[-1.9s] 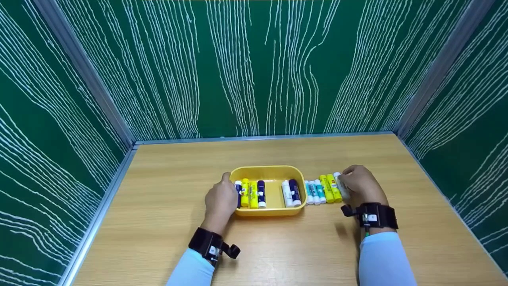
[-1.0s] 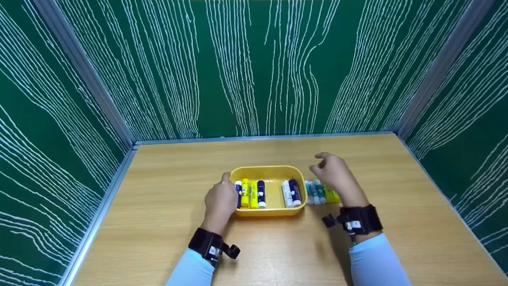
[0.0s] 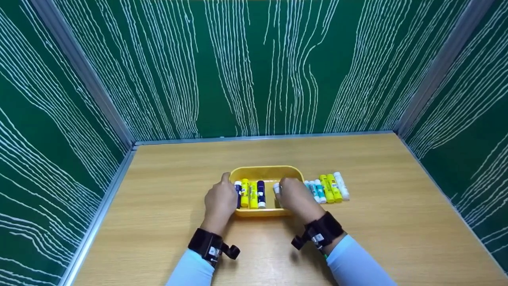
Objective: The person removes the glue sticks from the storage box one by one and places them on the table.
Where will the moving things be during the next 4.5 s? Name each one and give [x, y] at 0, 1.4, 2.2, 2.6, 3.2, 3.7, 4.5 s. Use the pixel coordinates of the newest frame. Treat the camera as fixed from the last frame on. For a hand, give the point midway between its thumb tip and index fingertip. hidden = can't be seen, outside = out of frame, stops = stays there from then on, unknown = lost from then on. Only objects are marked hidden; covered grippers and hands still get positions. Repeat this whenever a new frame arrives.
white glue stick: [278, 193] [275, 194] [275, 187] [295, 172] [338, 164] [349, 177] [347, 183]
right hand: [289, 191] [284, 189] [282, 180] [303, 163] [345, 156] [359, 168] [358, 178]

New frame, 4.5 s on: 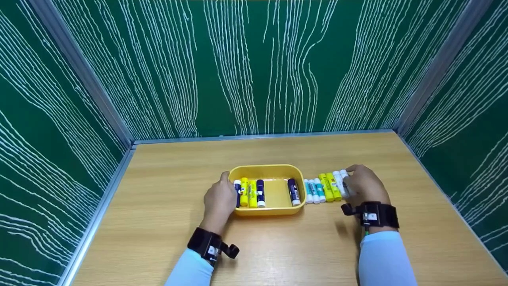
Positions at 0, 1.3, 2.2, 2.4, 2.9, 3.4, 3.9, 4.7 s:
right hand: [358, 177] [356, 175] [362, 168] [362, 171] [359, 177] [357, 175] [358, 173] [355, 156]

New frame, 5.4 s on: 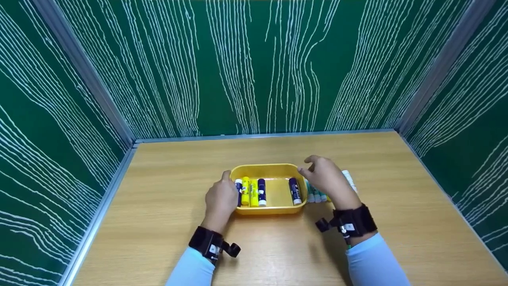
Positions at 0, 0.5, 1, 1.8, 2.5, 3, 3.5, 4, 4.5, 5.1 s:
purple glue stick with white base: [294, 191] [294, 191] hidden hidden hidden [273, 194] [276, 193] stops
right hand: [311, 165] [298, 174] [288, 183] [288, 184] [287, 186] [279, 193] [283, 194] [283, 189] stops

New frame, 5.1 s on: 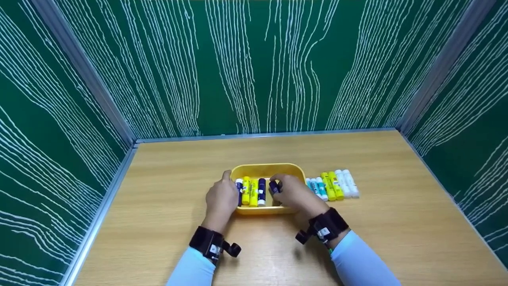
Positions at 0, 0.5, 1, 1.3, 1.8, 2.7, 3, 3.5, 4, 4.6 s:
purple glue stick with white base: [275, 190] [290, 180] [315, 169] [328, 165] [344, 166] [360, 177] [360, 180] stops
right hand: [282, 187] [295, 171] [319, 158] [332, 154] [349, 154] [366, 167] [367, 171] [365, 173] [365, 172] [365, 169]

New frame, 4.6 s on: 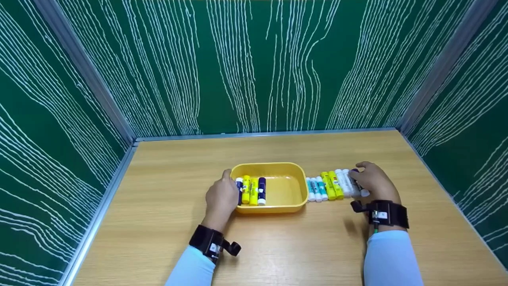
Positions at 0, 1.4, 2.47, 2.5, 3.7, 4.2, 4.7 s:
left hand: [241, 171] [241, 171] [241, 171] [241, 171] [240, 171] [248, 170] [268, 180]
right hand: [365, 168] [372, 166] [323, 158] [321, 158] [312, 171] stops

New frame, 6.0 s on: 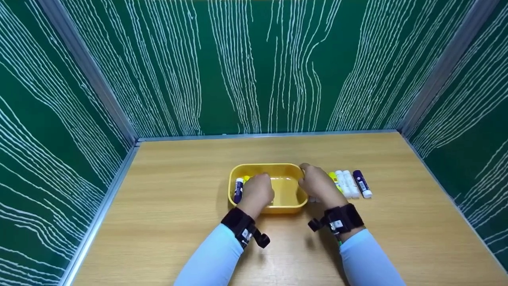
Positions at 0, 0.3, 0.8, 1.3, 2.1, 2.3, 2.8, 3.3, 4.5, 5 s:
navy glue stick with white base: hidden hidden hidden [258, 179] [222, 171] [219, 176] [221, 189] [224, 191] [226, 194] [227, 198]
left hand: [277, 188] [278, 189] [279, 189] [269, 172] [234, 165] [229, 168] [231, 179] [238, 183] [239, 182] [236, 169]

